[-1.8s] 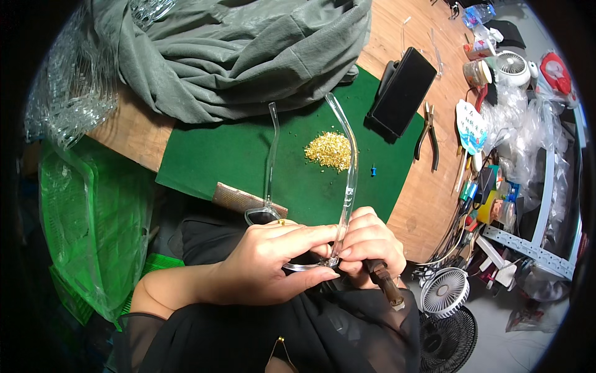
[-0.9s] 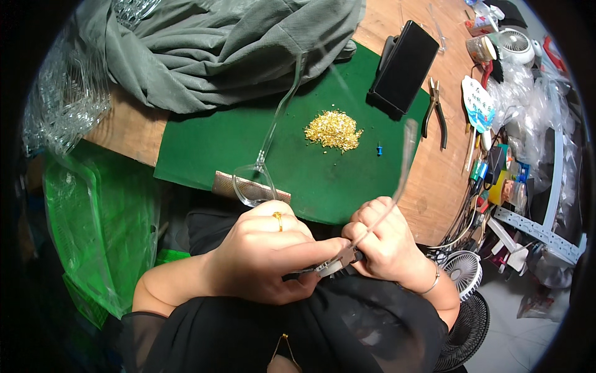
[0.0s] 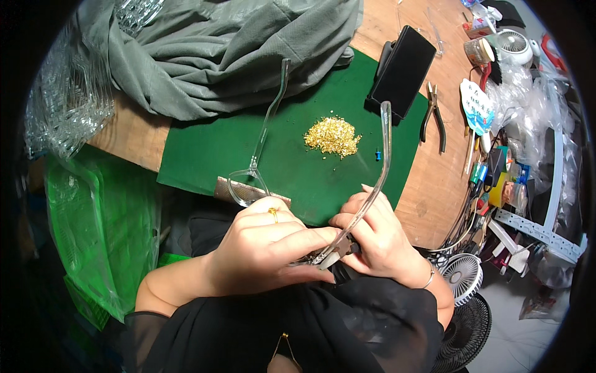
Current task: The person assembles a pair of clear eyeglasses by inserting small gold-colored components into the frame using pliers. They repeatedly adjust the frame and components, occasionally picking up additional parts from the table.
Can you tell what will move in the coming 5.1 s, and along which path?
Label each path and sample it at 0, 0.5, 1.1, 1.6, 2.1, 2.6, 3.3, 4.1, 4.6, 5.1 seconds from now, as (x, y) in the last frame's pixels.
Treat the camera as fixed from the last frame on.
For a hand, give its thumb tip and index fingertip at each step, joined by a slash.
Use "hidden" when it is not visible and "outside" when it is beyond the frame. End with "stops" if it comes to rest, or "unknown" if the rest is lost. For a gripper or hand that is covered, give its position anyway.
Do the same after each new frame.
clear eyeglass frame: (261, 194) (268, 189) (267, 195) (276, 209) (274, 211) (275, 207) (271, 207) (273, 203) (269, 192) (265, 193)
brown pliers with white-padded jaws: (343, 248) (356, 178) (383, 182) (392, 269) (384, 278) (392, 257) (388, 263) (352, 249) (349, 258) (346, 254)
left hand: (328, 275)/(331, 236) (308, 246)/(318, 221) (327, 252)/(336, 204) (336, 264)/(348, 211) (335, 265)/(345, 214) (333, 263)/(344, 215) (330, 269)/(346, 216) (322, 267)/(342, 229) (318, 264)/(346, 240) (324, 262)/(339, 239)
right hand: (337, 242)/(338, 223) (351, 185)/(354, 172) (347, 194)/(353, 188) (334, 253)/(349, 244) (327, 255)/(343, 247) (336, 257)/(350, 241) (332, 256)/(346, 245) (345, 244)/(346, 228) (342, 248)/(347, 235) (335, 245)/(342, 235)

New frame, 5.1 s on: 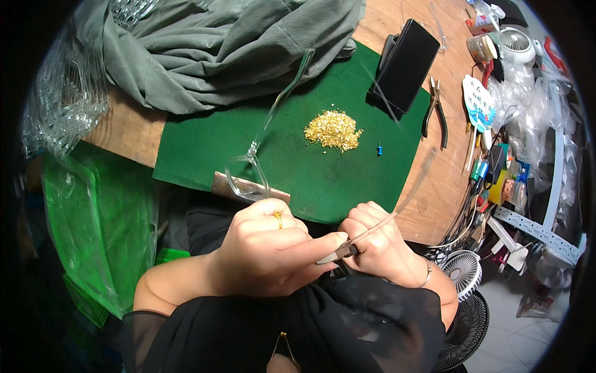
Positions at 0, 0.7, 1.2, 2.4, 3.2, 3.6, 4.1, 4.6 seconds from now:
clear eyeglass frame: (263, 189) (300, 173) (153, 142) (156, 153) stops
clear eyeglass frame: hidden hidden hidden hidden (239, 146) (248, 148) (243, 150) (254, 160)
brown pliers with white-padded jaws: (346, 251) (361, 185) (339, 202) (328, 195) (321, 180) (329, 157) (333, 164) (337, 164)
left hand: (324, 261)/(339, 237) (306, 268)/(309, 171) (174, 216)/(164, 171) unknown
right hand: (335, 242)/(342, 232) (341, 196)/(338, 179) (327, 203)/(325, 197) (334, 204)/(325, 190) (334, 191)/(333, 157) (333, 166)/(333, 151) (335, 169)/(335, 156) (333, 171)/(336, 159)

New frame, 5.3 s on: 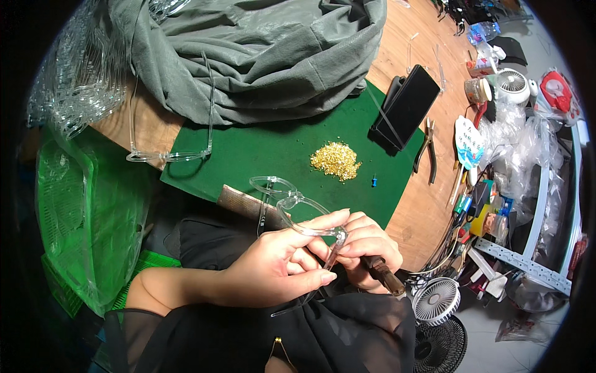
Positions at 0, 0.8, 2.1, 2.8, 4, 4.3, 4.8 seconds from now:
clear eyeglass frame: (293, 197) (298, 202) (301, 193) (332, 189) (280, 160) (277, 151) (281, 181)
brown pliers with white-padded jaws: (380, 270) (382, 267) (343, 256) (341, 271) (347, 233) (332, 192) (377, 213)
left hand: (325, 283)/(337, 214) (323, 288)/(339, 219) (317, 281)/(337, 219) (327, 286)/(352, 249) (304, 258)/(315, 212) (298, 255)/(312, 204) (322, 264)/(327, 193)
right hand: (333, 258)/(340, 249) (324, 263)/(339, 252) (336, 254)/(337, 240) (332, 254)/(342, 244) (346, 231)/(346, 218) (330, 198)/(333, 185) (346, 215)/(351, 213)

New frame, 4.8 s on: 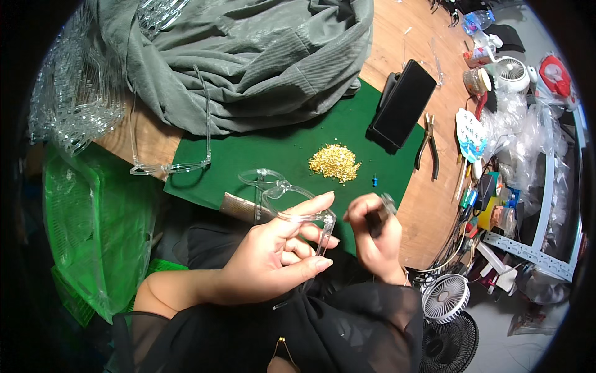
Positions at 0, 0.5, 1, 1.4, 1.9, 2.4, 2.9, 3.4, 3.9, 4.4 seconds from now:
clear eyeglass frame: (280, 187) (294, 202) (298, 204) (298, 201) (303, 192) (306, 188) (316, 191) (315, 183) (307, 197) (305, 195)
brown pliers with white-padded jaws: (379, 215) (382, 271) (381, 272) (386, 273) (355, 253) (343, 260) (341, 272) (345, 262) (347, 217) (344, 222)
left hand: (322, 268)/(327, 197) (328, 281)/(337, 213) (326, 288)/(339, 221) (325, 289)/(339, 220) (322, 276)/(337, 216) (319, 275)/(340, 228) (330, 285)/(350, 254) (328, 285)/(349, 244) (321, 250)/(338, 193) (319, 243)/(333, 190)
right hand: (347, 219)/(353, 217) (329, 253)/(342, 244) (329, 260)/(343, 249) (332, 264)/(344, 251) (347, 252)/(348, 236) (337, 259)/(341, 247) (331, 257)/(340, 250) (335, 254)/(339, 237) (331, 232)/(330, 203) (327, 229)/(326, 209)

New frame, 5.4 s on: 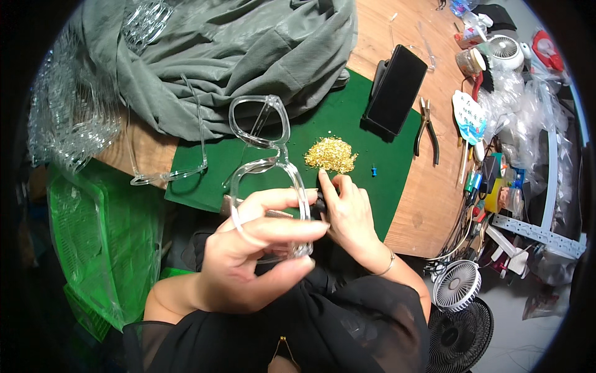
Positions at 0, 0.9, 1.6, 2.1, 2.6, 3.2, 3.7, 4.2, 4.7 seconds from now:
clear eyeglass frame: (281, 154) (296, 159) (312, 168) (316, 173) (320, 177) (322, 182) (319, 177) (321, 178) (337, 194)
brown pliers with white-padded jaws: (319, 205) (322, 185) (361, 267) (357, 271) (365, 278) (364, 272) (367, 276) (367, 274) (345, 252)
left hand: (304, 273)/(315, 230) (305, 253)/(249, 148) (314, 248)/(278, 167) (317, 252)/(284, 174) (322, 257)/(287, 175) (321, 252)/(289, 186) (320, 257)/(286, 180) (321, 259)/(287, 176) (325, 281)/(300, 185)
right hand: (328, 206)/(325, 176) (325, 191)/(327, 177) (311, 245)/(322, 241) (313, 249)/(322, 245) (312, 256)/(326, 250) (314, 254)/(325, 248) (312, 256)/(324, 250) (310, 261)/(323, 252) (341, 249)/(337, 232)

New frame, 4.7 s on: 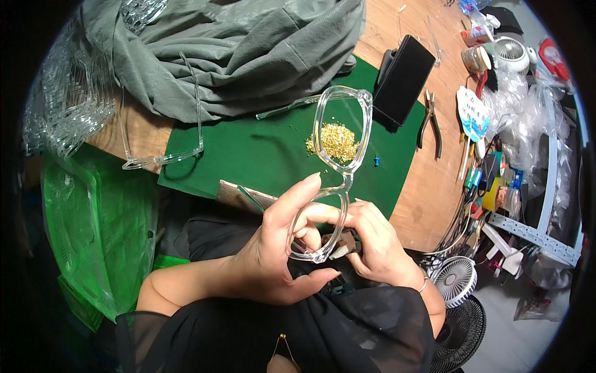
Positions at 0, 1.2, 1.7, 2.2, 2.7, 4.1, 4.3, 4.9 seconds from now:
clear eyeglass frame: (346, 181) (339, 172) (279, 170) (275, 179) (276, 184) (291, 141) (307, 147) (336, 165)
brown pliers with white-padded jaws: (347, 243) (354, 242) (321, 261) (316, 259) (315, 257) (337, 177) (326, 177) (382, 256)
left hand: (328, 274)/(310, 168) (327, 259)/(309, 175) (307, 224)/(296, 198) (304, 229)/(293, 206) (308, 232)/(300, 202) (292, 230)/(228, 130) (306, 246)/(254, 134) (325, 251)/(306, 165)
right hand: (343, 240)/(341, 223) (339, 253)/(340, 234) (315, 277)/(294, 289) (308, 271)/(303, 292) (309, 262)/(306, 294) (333, 185)/(334, 172) (327, 185)/(330, 172) (326, 248)/(338, 238)

